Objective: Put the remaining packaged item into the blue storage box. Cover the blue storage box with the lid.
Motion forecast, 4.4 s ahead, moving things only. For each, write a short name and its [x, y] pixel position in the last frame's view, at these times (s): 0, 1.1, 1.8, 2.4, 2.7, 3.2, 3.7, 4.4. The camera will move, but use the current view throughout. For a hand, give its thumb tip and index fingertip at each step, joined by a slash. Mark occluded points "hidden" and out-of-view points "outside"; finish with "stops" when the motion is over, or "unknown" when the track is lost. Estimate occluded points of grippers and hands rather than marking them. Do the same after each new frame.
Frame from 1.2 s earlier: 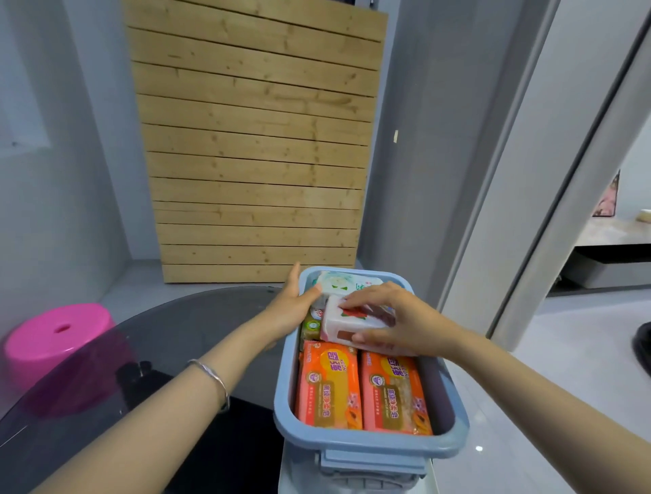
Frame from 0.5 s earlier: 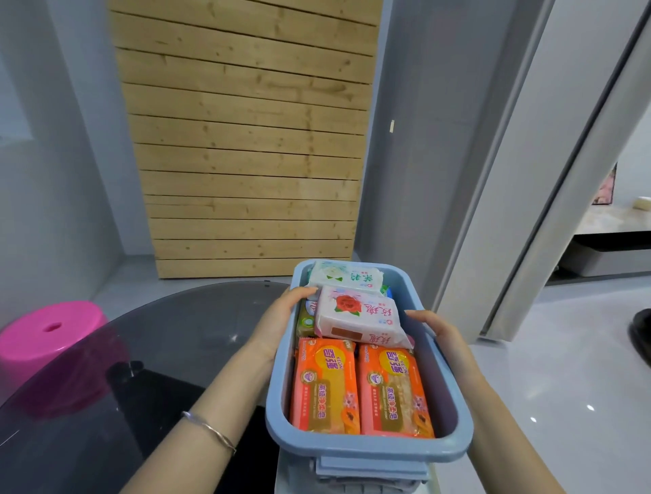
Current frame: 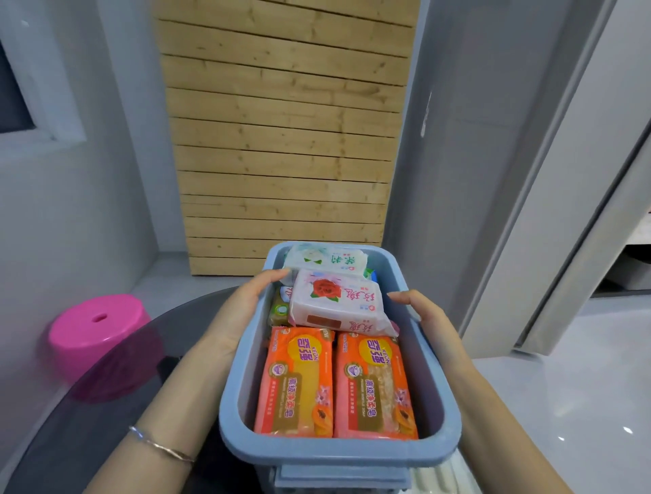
white and pink rose-print packet: [339, 303] [231, 322] [257, 350] [260, 359] [258, 364] [242, 364] hidden hidden
blue plastic storage box: [338, 365] [224, 422] [224, 422] [224, 422] [224, 422] [224, 422] [224, 422] [245, 474]
white lid with grey handle: [439, 479] [439, 479] [439, 479] [398, 458] [440, 411] [300, 224] [209, 356] [230, 354]
left hand: [286, 274]/[303, 287] [208, 282]/[214, 266] [248, 334]/[255, 299] [268, 358]/[267, 313] [263, 343]/[261, 311] [213, 232]/[238, 239] [166, 301]/[172, 305] [176, 322]/[186, 332]
right hand: [382, 299]/[364, 312] [240, 340]/[257, 292] [341, 401]/[335, 389] outside [433, 369]/[436, 379] [477, 213]/[444, 207] [291, 381]/[287, 370] [313, 352]/[310, 350]

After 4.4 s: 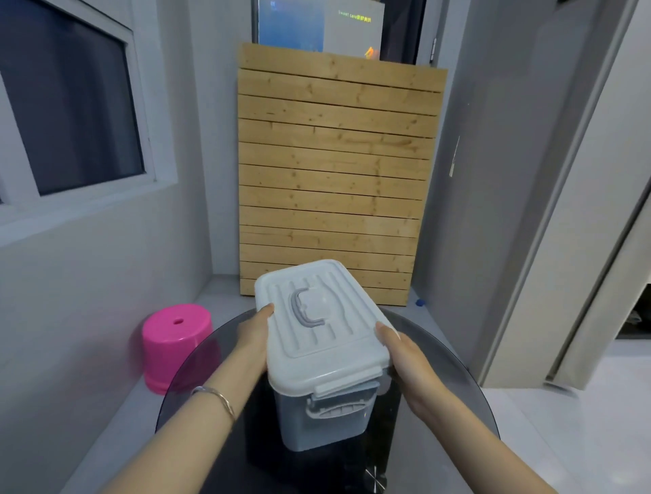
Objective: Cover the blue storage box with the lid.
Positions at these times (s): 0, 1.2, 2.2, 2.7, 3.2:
blue plastic storage box: [325, 407] [337, 384] [342, 369] [334, 372] [334, 371]
white lid with grey handle: [322, 321] [343, 323] [344, 312] [370, 321] [372, 324]
left hand: [276, 307]/[277, 317] [304, 285]/[283, 309] [287, 294]/[283, 313] [290, 304]/[293, 320] [285, 303]/[288, 303]
right hand: [374, 326]/[369, 329] [415, 342]/[421, 334] [398, 291]/[410, 281] [269, 283]/[288, 280] [283, 273]/[291, 288]

